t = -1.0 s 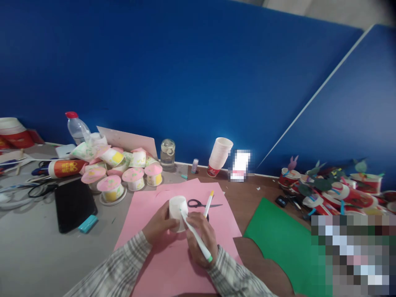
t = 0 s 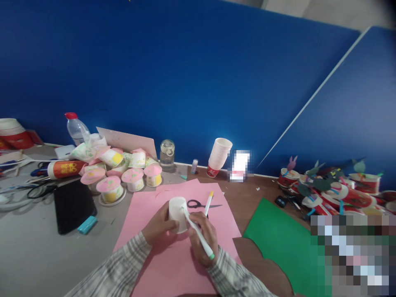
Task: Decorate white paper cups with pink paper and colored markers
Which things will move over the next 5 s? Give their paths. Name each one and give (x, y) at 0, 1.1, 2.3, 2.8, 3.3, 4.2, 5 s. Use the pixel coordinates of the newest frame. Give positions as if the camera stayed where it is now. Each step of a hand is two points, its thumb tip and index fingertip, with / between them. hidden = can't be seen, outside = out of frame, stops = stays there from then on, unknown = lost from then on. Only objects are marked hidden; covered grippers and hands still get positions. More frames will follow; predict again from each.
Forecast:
white paper cup: (178, 214) (178, 213) (175, 206) stops
white marker with green end: (199, 233) (204, 221) (187, 236) (198, 236) stops
left hand: (180, 223)/(181, 206) (177, 222)/(181, 204) (182, 214)/(176, 202) (183, 219)/(178, 204) stops
right hand: (191, 227)/(189, 218) (195, 217)/(196, 204) (180, 233)/(176, 218) (190, 243)/(188, 216) (187, 232)/(184, 218) stops

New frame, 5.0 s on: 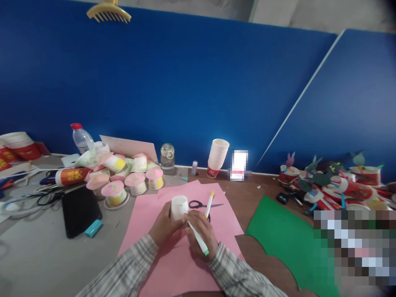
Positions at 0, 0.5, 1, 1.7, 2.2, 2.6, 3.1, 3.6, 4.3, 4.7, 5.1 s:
white marker with green end: (197, 234) (198, 236) (198, 231) (199, 230) (196, 237) (198, 233) (197, 239) (199, 236) (204, 221) (197, 231) (196, 246)
right hand: (187, 227)/(184, 216) (189, 228)/(185, 217) (190, 224)/(186, 214) (191, 226)/(187, 216) (186, 231)/(181, 219) (190, 228)/(185, 217) (187, 231)/(182, 220) (190, 227)/(186, 216) (196, 219)/(198, 202) (186, 228)/(187, 211) (184, 239)/(182, 224)

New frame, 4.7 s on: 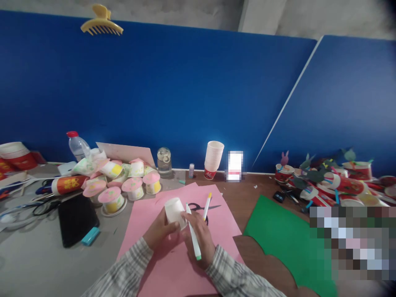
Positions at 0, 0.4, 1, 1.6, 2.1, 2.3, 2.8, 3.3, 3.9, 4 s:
white marker with green end: (194, 234) (193, 249) (194, 241) (194, 239) (195, 238) (195, 238) (196, 237) (200, 239) (199, 235) (199, 234)
right hand: (184, 231)/(184, 214) (181, 243)/(179, 227) (185, 234)/(182, 224) (185, 233)/(181, 225) (185, 232)/(182, 223) (185, 232)/(182, 223) (186, 232)/(183, 225) (191, 229)/(186, 234) (190, 230)/(187, 223) (190, 229)/(187, 222)

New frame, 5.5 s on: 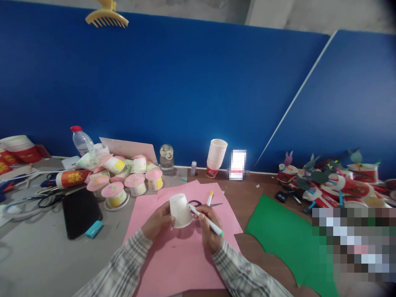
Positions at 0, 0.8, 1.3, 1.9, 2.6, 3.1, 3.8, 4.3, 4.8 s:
white marker with green end: (206, 221) (209, 220) (203, 232) (202, 222) (218, 242) (206, 248) (205, 243) (203, 243) (193, 251)
pale green marker cap: hidden hidden hidden hidden (163, 203) (167, 206) (174, 211) (176, 215) (172, 220)
left hand: (178, 219)/(182, 202) (172, 212)/(175, 197) (175, 214)/(177, 199) (177, 214)/(174, 196) (164, 202)/(161, 188) unknown
right hand: (201, 214)/(195, 212) (205, 212)/(200, 202) (191, 226)/(188, 213) (191, 219)/(191, 205) (194, 230)/(190, 215) (188, 237)/(186, 226) (195, 247)/(184, 229) (191, 243)/(181, 233) (181, 252)/(170, 240)

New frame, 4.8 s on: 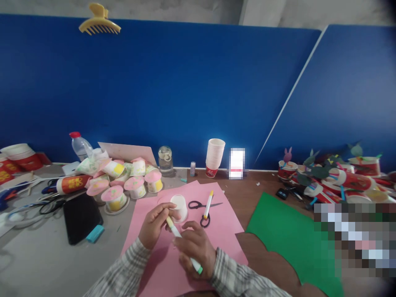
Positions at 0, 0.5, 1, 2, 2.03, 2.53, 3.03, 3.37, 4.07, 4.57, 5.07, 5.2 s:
white paper cup: (179, 207) (179, 207) (179, 207) (178, 208) (178, 208) (176, 209) (174, 209) (188, 230) (184, 218) (181, 212) stops
white marker with green end: (187, 252) (181, 265) (186, 268) (192, 203) (191, 204) (179, 189) stops
pale green marker cap: (170, 222) (160, 240) (166, 247) (192, 190) (191, 191) (183, 180) stops
white marker with yellow end: (209, 205) (209, 205) (209, 205) (209, 205) (209, 205) (209, 205) (207, 207) (209, 201) (209, 201) (206, 213) (198, 220) (194, 223)
yellow marker cap: (205, 216) (205, 216) (205, 216) hidden hidden hidden (192, 203) (192, 201) (193, 200) (190, 220) (188, 228) (186, 233)
left hand: (168, 209)/(173, 205) (154, 207)/(174, 206) (166, 223)/(186, 226) (175, 213)/(171, 196) (176, 214)/(171, 196) (183, 220)/(176, 200) (172, 216)/(174, 199) (186, 240)/(191, 217) (182, 227)/(182, 209) (171, 216)/(169, 200) (188, 231)/(192, 228) (193, 236)/(191, 239)
right hand: (181, 254)/(170, 241) (176, 269)/(163, 264) (180, 266)/(165, 268) (195, 207)/(202, 190) (196, 207)/(203, 191) (197, 216)/(202, 213) (212, 200)/(211, 200) (217, 194)/(215, 199) (221, 193)/(216, 195) (214, 196)/(210, 202) (196, 220)/(193, 221) (190, 227)/(188, 229)

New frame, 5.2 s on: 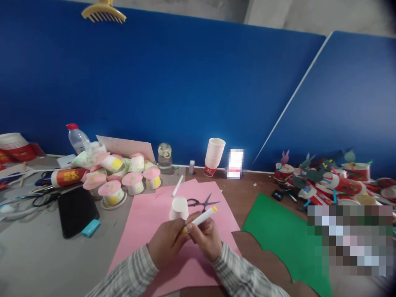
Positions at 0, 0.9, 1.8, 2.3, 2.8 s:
white marker with yellow end: (201, 219) (206, 219) (216, 230) (219, 228) (268, 199)
yellow marker cap: (184, 230) (188, 232) (193, 237) (195, 237) (165, 209)
right hand: (188, 224)/(186, 226) (188, 223)/(189, 230) (195, 232)/(193, 240) (202, 229)/(198, 237) (268, 186)/(261, 194)

